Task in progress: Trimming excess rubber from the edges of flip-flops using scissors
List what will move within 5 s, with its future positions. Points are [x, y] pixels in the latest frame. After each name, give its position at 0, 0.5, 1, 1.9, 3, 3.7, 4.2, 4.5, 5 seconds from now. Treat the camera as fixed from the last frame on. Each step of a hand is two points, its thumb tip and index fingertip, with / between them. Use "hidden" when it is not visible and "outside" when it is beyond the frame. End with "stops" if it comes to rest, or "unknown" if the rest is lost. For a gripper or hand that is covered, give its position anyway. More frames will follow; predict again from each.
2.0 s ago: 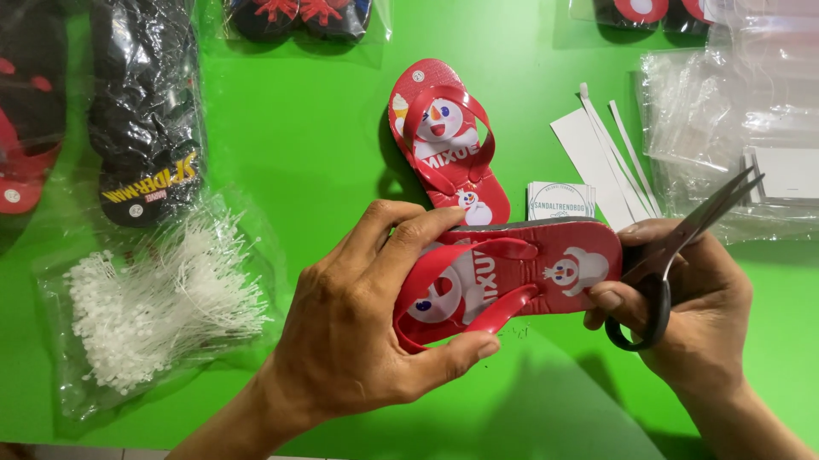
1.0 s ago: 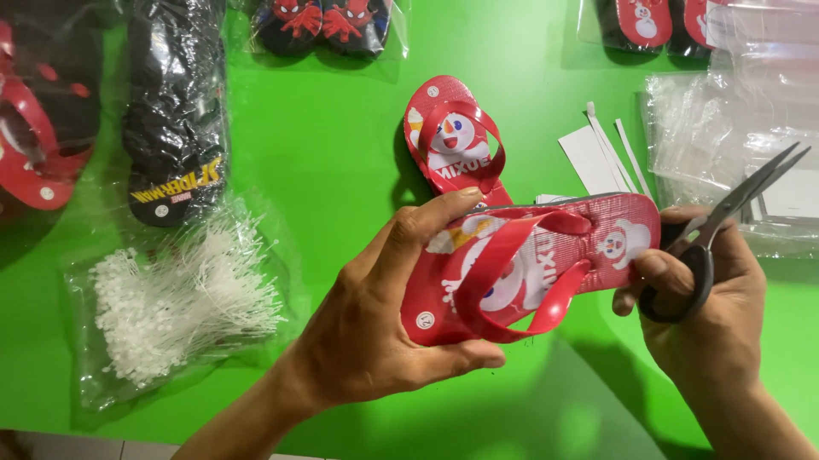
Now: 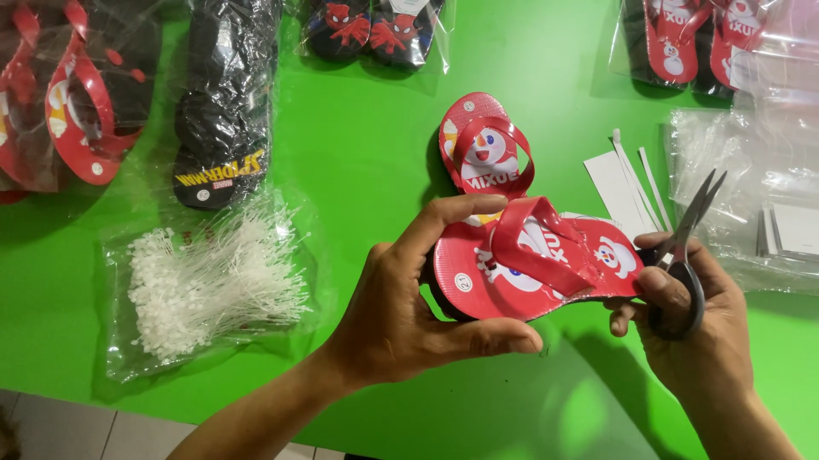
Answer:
red Mixue flip-flop: [535, 262] [577, 283] [593, 272] [524, 259] [525, 262] [526, 262] [529, 245] [521, 237] [494, 302]
black-handled scissors: [677, 253] [724, 242] [758, 257] [566, 346] [567, 347] [566, 345] [570, 327] [568, 322] [594, 284]
left hand: [532, 347]/[497, 204] [522, 328]/[551, 260] [549, 340]/[532, 362] [531, 304]/[522, 286] [532, 304]/[526, 281] [527, 303]/[525, 280] [524, 292]/[513, 279] [523, 285]/[514, 274] [506, 272]/[504, 254]
right hand: [640, 276]/[640, 253] [676, 259]/[684, 235] [692, 280]/[732, 224] [537, 389]/[572, 342] [534, 378]/[573, 340] [532, 375]/[573, 339] [540, 359]/[580, 320] [544, 357]/[570, 328] [561, 316]/[581, 270]

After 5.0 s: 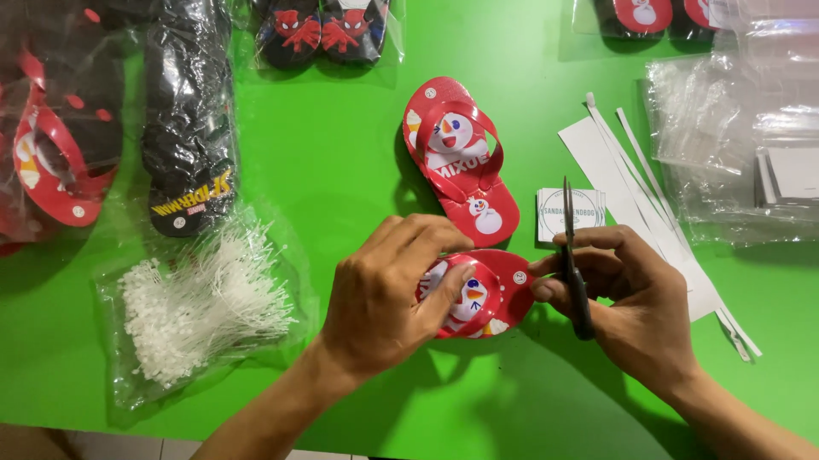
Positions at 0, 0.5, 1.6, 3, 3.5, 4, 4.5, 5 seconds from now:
red Mixue flip-flop: [461, 295] [475, 297] [495, 331] [468, 252] [465, 256] [458, 262] [424, 249] [442, 240]
black-handled scissors: [572, 262] [598, 287] [572, 281] [585, 267] [578, 273] [579, 272] [570, 301] [605, 278]
left hand: [470, 263]/[466, 245] [465, 265]/[469, 246] [487, 277]/[487, 222] [436, 239]/[388, 149] [451, 260]/[388, 154] [451, 265]/[385, 164] [430, 244]/[336, 196] [466, 288]/[364, 157]
right hand: [541, 299]/[558, 248] [556, 322]/[584, 261] [552, 316]/[553, 271] [562, 304]/[562, 258] [550, 307]/[554, 265] [550, 308]/[557, 265] [534, 364]/[567, 263] [566, 351]/[592, 250]

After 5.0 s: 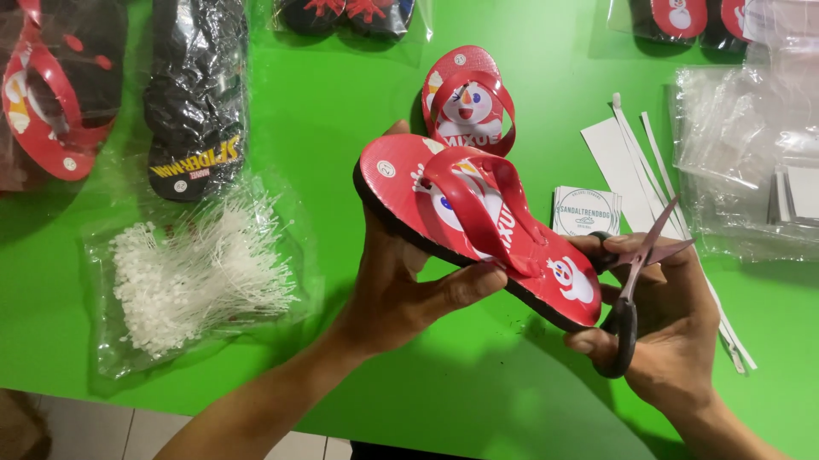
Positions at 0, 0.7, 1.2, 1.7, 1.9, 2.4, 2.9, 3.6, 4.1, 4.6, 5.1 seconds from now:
red Mixue flip-flop: [476, 227] [439, 219] [448, 229] [437, 236] [439, 238] [441, 238] [447, 242] [449, 244] [455, 249] [455, 258] [455, 261]
black-handled scissors: [632, 281] [586, 388] [572, 382] [563, 388] [563, 391] [565, 391] [567, 394] stops
left hand: [498, 279]/[401, 133] [490, 293]/[362, 118] [492, 315]/[382, 123] [395, 140]/[489, 161] [381, 137]/[481, 157] [362, 136]/[481, 155] [341, 147]/[471, 155] [329, 185]/[463, 155] [343, 225]/[457, 152] [372, 273]/[449, 150] [408, 315]/[436, 144]
right hand: [586, 350]/[619, 252] [619, 451]/[546, 406] [620, 445]/[544, 413] [614, 449]/[540, 424] [609, 448]/[541, 425] [607, 447]/[550, 427] [628, 454]/[544, 427] [610, 453]/[549, 428] [638, 454]/[547, 432] [634, 453]/[547, 421] [628, 455]/[555, 430]

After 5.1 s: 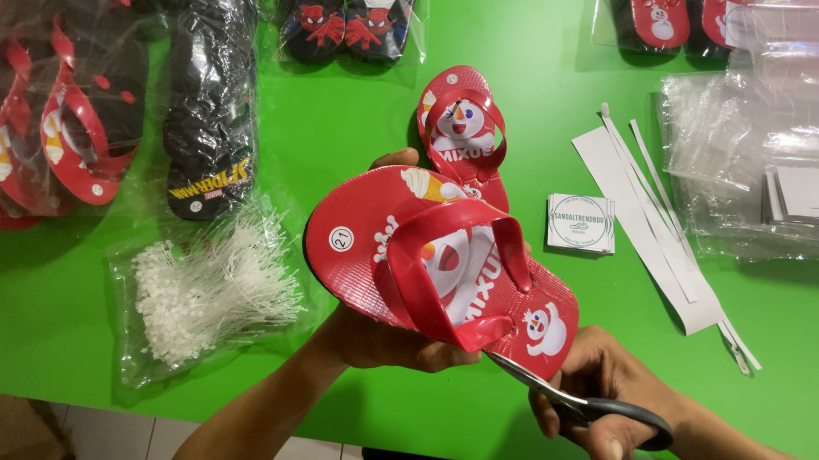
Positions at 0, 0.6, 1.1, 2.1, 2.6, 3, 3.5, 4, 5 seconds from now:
red Mixue flip-flop: [440, 267] [456, 277] [436, 253] [435, 258] [435, 258] [430, 245] [419, 232] [427, 236] [432, 245]
black-handled scissors: [561, 399] [561, 408] [576, 394] [562, 393] [565, 394] [571, 430] [544, 390] [572, 406] [562, 409]
left hand: [393, 317]/[422, 161] [453, 345]/[418, 157] [451, 347]/[411, 167] [462, 353]/[403, 159] [465, 348]/[398, 155] [396, 188]/[461, 187] [448, 299]/[385, 145] [433, 298]/[395, 127] [455, 315]/[402, 132]
right hand: [613, 450]/[551, 432] [599, 456]/[529, 419] [626, 456]/[549, 423] [605, 453]/[550, 427] [621, 450]/[550, 427] outside/[528, 438] [510, 426]/[530, 361] outside/[540, 429] [603, 457]/[540, 436]

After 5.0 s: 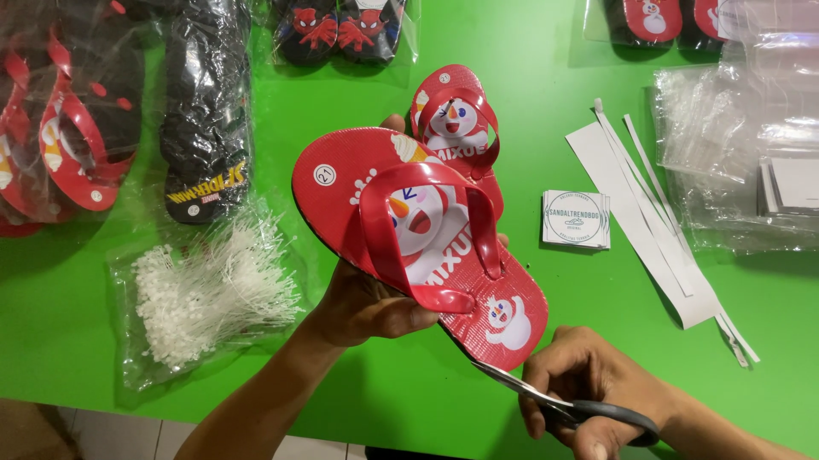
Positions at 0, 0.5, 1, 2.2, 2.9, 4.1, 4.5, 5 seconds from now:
red Mixue flip-flop: [422, 243] [419, 242] [418, 242] [425, 238] [438, 221] [395, 208] [403, 222] [415, 226]
black-handled scissors: [557, 405] [561, 403] [562, 402] [555, 396] [542, 406] [562, 320] [591, 309] [613, 306]
left hand: [445, 312]/[391, 132] [468, 288]/[389, 153] [450, 282]/[396, 154] [405, 206]/[482, 212] [418, 272]/[438, 211] [404, 273]/[393, 202] [416, 278]/[412, 219] [425, 276]/[440, 230]
right hand: [595, 452]/[536, 432] [593, 452]/[540, 431] [596, 456]/[542, 432] [589, 450]/[537, 425] [574, 455]/[526, 434] [522, 352]/[552, 306] [546, 329]/[587, 296] [570, 317]/[613, 297]

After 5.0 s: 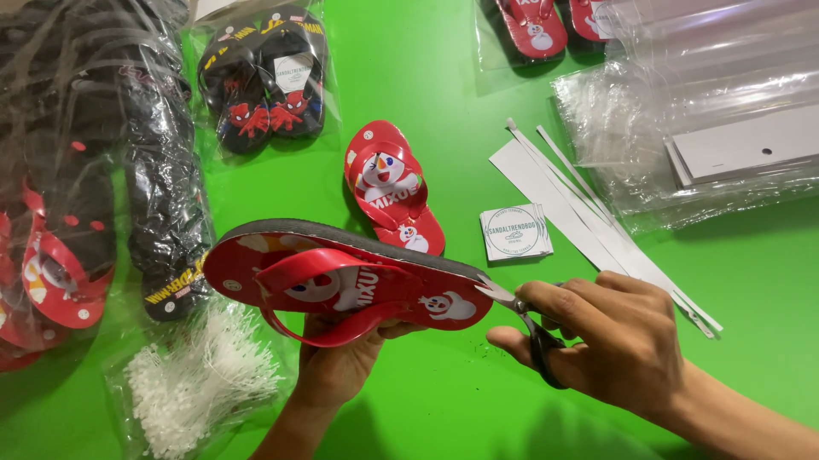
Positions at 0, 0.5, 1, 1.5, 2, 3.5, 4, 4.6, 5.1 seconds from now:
red Mixue flip-flop: [348, 279] [350, 279] [353, 275] [353, 269] [349, 269] [362, 263] [404, 267] [461, 289] [462, 283]
black-handled scissors: [527, 316] [530, 318] [529, 317] [529, 319] [522, 312] [528, 319] [555, 301] [549, 270] [520, 242]
left hand: [367, 323]/[373, 277] [371, 323]/[373, 277] [371, 317]/[374, 274] [373, 317]/[377, 278] [375, 314]/[360, 269] [386, 313]/[367, 264] [416, 318]/[396, 334] [440, 338]/[447, 333] [441, 316]/[440, 250]
right hand: [492, 335]/[526, 307] [495, 338]/[532, 311] [494, 343]/[533, 316] [495, 358]/[524, 309] [492, 345]/[526, 303] [498, 355]/[521, 306] [516, 327]/[529, 289] [513, 296]/[519, 259] [492, 274]/[494, 233]

